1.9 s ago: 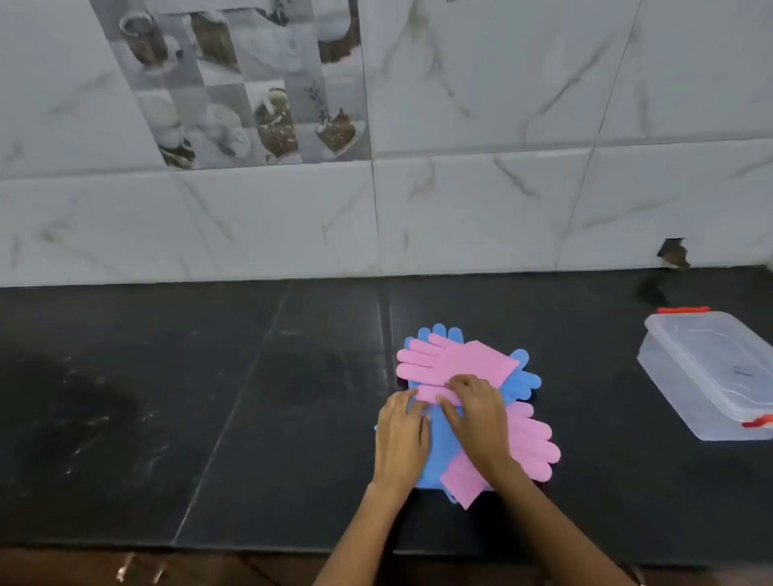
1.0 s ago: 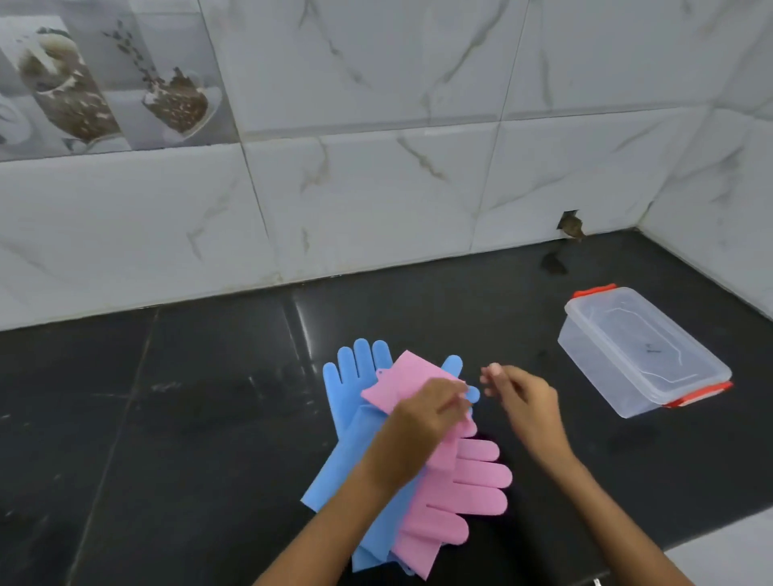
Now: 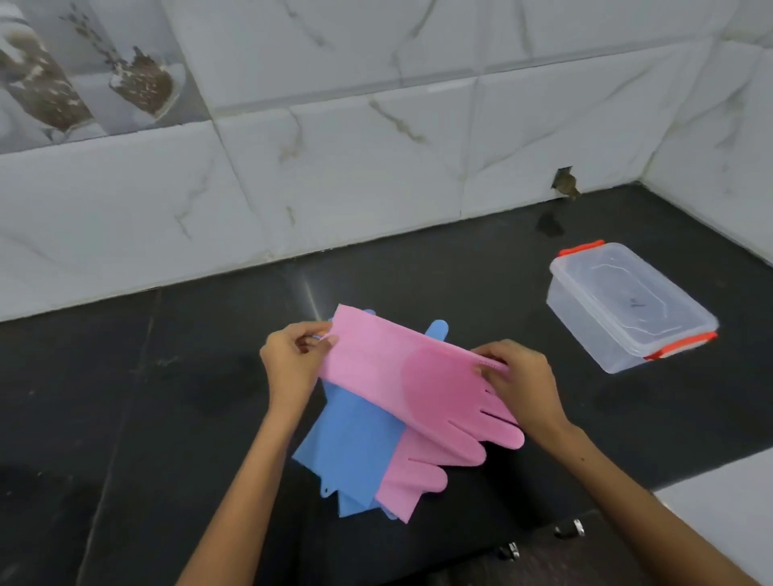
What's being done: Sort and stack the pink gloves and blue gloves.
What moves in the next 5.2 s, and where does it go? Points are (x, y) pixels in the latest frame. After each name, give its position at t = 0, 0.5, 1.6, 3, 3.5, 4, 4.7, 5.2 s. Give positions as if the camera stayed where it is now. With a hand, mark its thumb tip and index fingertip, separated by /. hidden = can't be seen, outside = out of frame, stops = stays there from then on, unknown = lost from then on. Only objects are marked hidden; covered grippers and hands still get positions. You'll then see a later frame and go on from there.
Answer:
pink rubber glove: (417, 382) (211, 418) (248, 408) stops
pink rubber glove: (413, 474) (413, 474) (413, 474) (413, 474) (416, 439) (410, 448) (354, 394) (223, 410)
blue rubber glove: (353, 437) (353, 437) (352, 415) (251, 400) (309, 397) stops
left hand: (334, 339)/(328, 324) (146, 473)/(132, 463) (315, 413)/(318, 410) (291, 435)/(292, 440) unknown
right hand: (480, 368)/(471, 356) (250, 339)/(235, 337) (395, 349)/(387, 350) (338, 327)/(327, 329) (430, 389)/(430, 389) (412, 434)/(407, 410) (363, 309)/(361, 315) (261, 317)/(261, 322)

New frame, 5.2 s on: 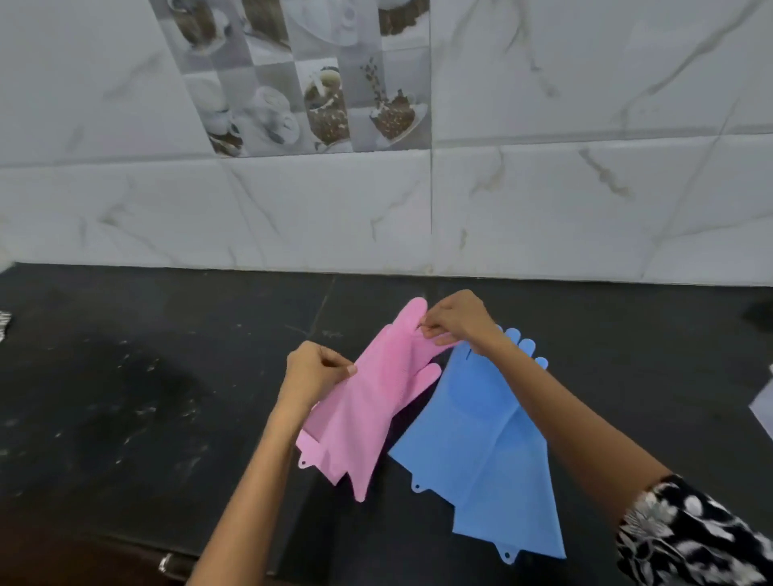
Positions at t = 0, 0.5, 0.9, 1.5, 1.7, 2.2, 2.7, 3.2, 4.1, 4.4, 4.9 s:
pink rubber glove: (377, 389) (337, 393) stops
blue rubber glove: (465, 411) (463, 409) (472, 408) (552, 449) (556, 445) (579, 443) (670, 447) (672, 452) (610, 456) (618, 457) (625, 455)
blue rubber glove: (513, 477) (513, 477) (512, 467) (653, 500) (672, 503) (672, 503) (672, 503) (606, 472) (515, 443) stops
left hand: (348, 369)/(356, 366) (419, 410)/(422, 399) (437, 408)/(439, 395) (520, 450)/(516, 430) (540, 439)/(528, 407) (577, 438)/(560, 406) (592, 452)/(583, 433) (522, 419)/(536, 403) (532, 423)/(519, 386) (534, 429)/(521, 390) (540, 425)/(519, 382)
right hand: (430, 321)/(427, 325) (488, 404)/(487, 392) (540, 419)/(547, 413) (616, 422)/(619, 421) (588, 422)/(590, 433) (584, 421)/(596, 423) (678, 401)/(671, 385) (600, 430)/(597, 398) (654, 426)/(650, 423) (611, 429)/(626, 406) (596, 433)/(603, 400)

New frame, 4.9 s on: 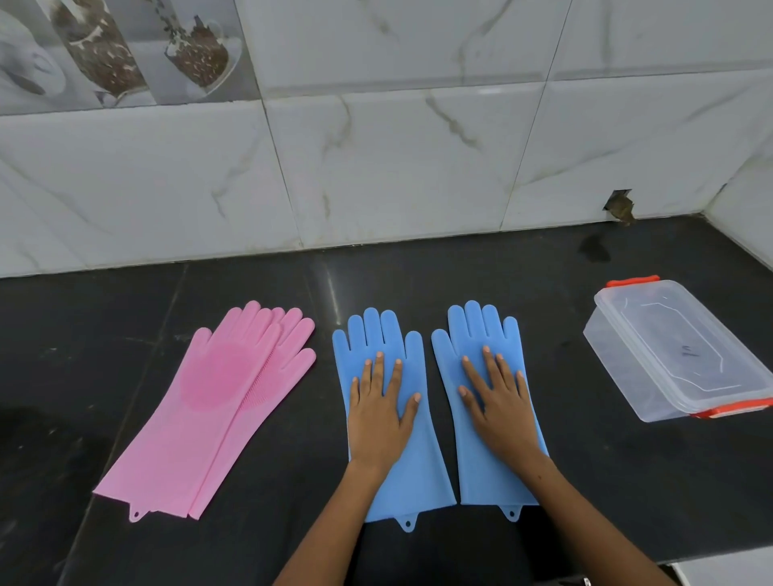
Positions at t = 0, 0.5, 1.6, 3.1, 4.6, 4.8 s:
blue rubber glove: (489, 407) (489, 407) (494, 402) (392, 401) (379, 410) (379, 411)
blue rubber glove: (389, 417) (389, 417) (389, 417) (355, 433) (377, 419) (377, 420)
left hand: (416, 393)/(394, 354) (426, 398)/(414, 358) (430, 383)/(417, 352) (346, 362)/(350, 362) (341, 423)/(340, 411) (340, 432)/(343, 424)
right hand: (465, 389)/(471, 354) (463, 380)/(468, 347) (511, 402)/(518, 380) (365, 446)/(368, 424) (417, 438)/(423, 427) (416, 446)/(422, 434)

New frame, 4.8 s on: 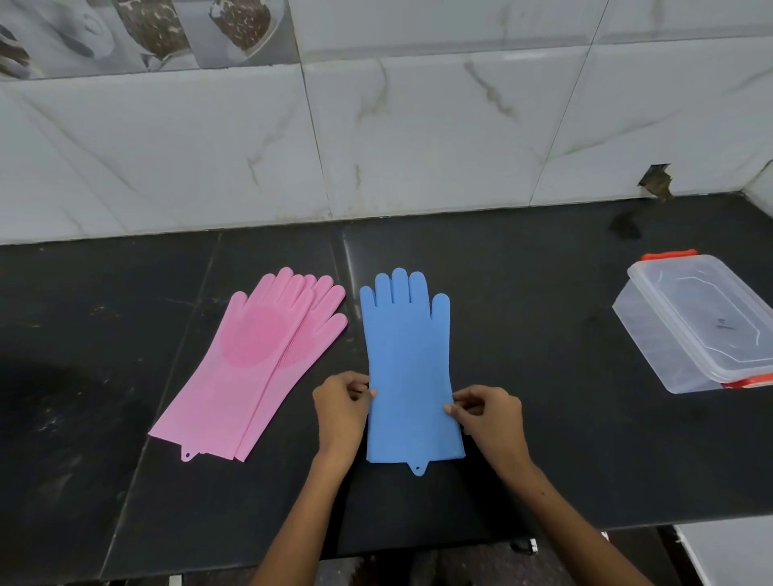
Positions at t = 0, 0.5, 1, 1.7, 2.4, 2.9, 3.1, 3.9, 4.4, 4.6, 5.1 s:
blue rubber glove: (411, 372) (411, 372) (413, 372) (414, 369) (406, 318) (411, 332) (408, 336) (413, 341) (409, 347) stops
blue rubber glove: (408, 381) (407, 381) (407, 381) (407, 377) (406, 319) (411, 333) (409, 336) (413, 341) (409, 348) stops
left hand: (373, 390)/(377, 383) (379, 393)/(376, 387) (356, 388)/(378, 370) (362, 388)/(379, 371) (370, 345)/(377, 349) (375, 363)/(380, 355) (381, 364)/(381, 361) (407, 342)/(404, 308) (410, 340)/(392, 306) (411, 339)/(393, 306) (426, 323)/(422, 293)
right hand: (446, 405)/(451, 395) (449, 410)/(453, 405) (466, 377)/(438, 366) (453, 374)/(439, 361) (445, 337)/(446, 335) (448, 359)/(452, 351) (452, 356)/(452, 355) (434, 349)/(437, 320) (420, 335)/(420, 306) (418, 335)/(420, 306) (441, 319)/(437, 299)

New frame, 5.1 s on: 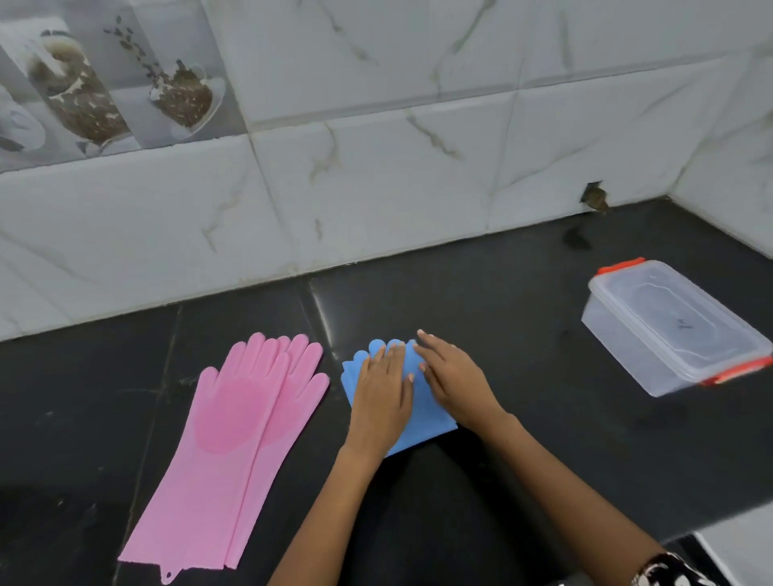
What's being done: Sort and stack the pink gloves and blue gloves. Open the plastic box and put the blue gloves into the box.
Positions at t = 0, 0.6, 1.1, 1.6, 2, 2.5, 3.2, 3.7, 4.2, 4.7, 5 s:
clear plastic box with red latches: (664, 340) (679, 330) (624, 347) (588, 348) (589, 345) (590, 346) (590, 350) (593, 350) (585, 354) (599, 365) (593, 367)
clear plastic lid: (680, 319) (698, 315) (636, 329) (595, 334) (600, 333) (601, 333) (598, 334) (601, 336) (594, 339) (613, 352) (614, 354)
left hand: (410, 371)/(401, 341) (587, 372)/(593, 357) (602, 335)/(582, 308) (610, 322)/(586, 290) (607, 321)/(586, 288) (597, 317)/(577, 285) (518, 316)/(508, 309) (517, 315)/(515, 319) (501, 323)/(494, 306) (590, 429)/(503, 325) (582, 408)/(497, 317)
right hand: (424, 363)/(417, 343) (639, 355)/(663, 313) (655, 371)/(617, 346) (643, 301)/(638, 286) (650, 291)/(630, 299) (623, 297)/(618, 275) (571, 310)/(566, 281) (574, 309)/(567, 281) (571, 313)/(566, 283) (619, 401)/(569, 321) (610, 395)/(564, 322)

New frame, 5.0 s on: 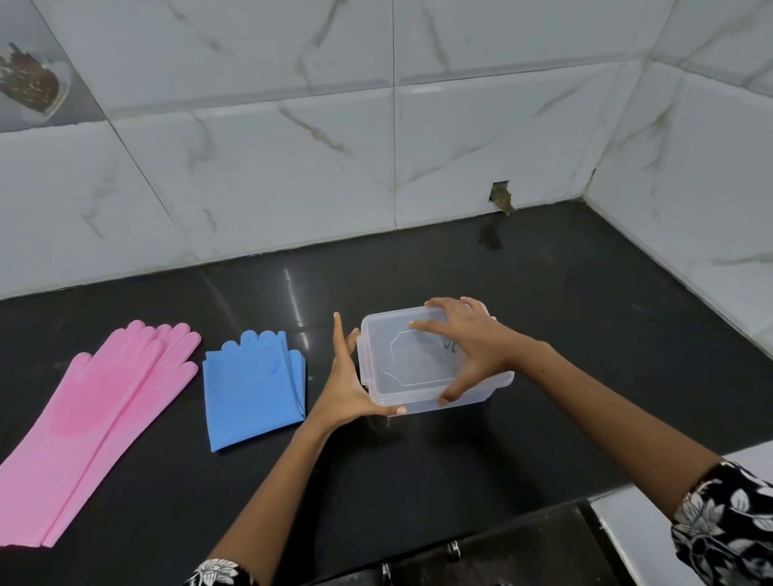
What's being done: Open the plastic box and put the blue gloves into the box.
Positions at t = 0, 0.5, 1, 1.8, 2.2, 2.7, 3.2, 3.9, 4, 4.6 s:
clear plastic box with red latches: (434, 365) (428, 373) (431, 372) (424, 373) (424, 373) (424, 373) (424, 373) (427, 364) (428, 358) (455, 344)
clear plastic lid: (434, 353) (428, 355) (431, 353) (447, 345) (457, 329) (396, 272) (386, 292) (393, 287) stops
left hand: (406, 405)/(342, 313) (403, 412)/(347, 318) (404, 417)/(348, 324) (368, 373)/(378, 346) (368, 367)/(381, 334) (326, 296)/(324, 276) (334, 309)/(346, 306) (401, 349)/(375, 314) (408, 345)/(383, 310) (432, 323)/(412, 297)
right hand: (434, 393)/(410, 320) (431, 396)/(403, 329) (437, 389)/(408, 329) (527, 347)/(511, 329) (529, 332)/(518, 315) (457, 262)/(460, 252) (427, 284)/(427, 274) (462, 347)/(453, 329) (472, 339)/(462, 323) (494, 331)/(485, 325)

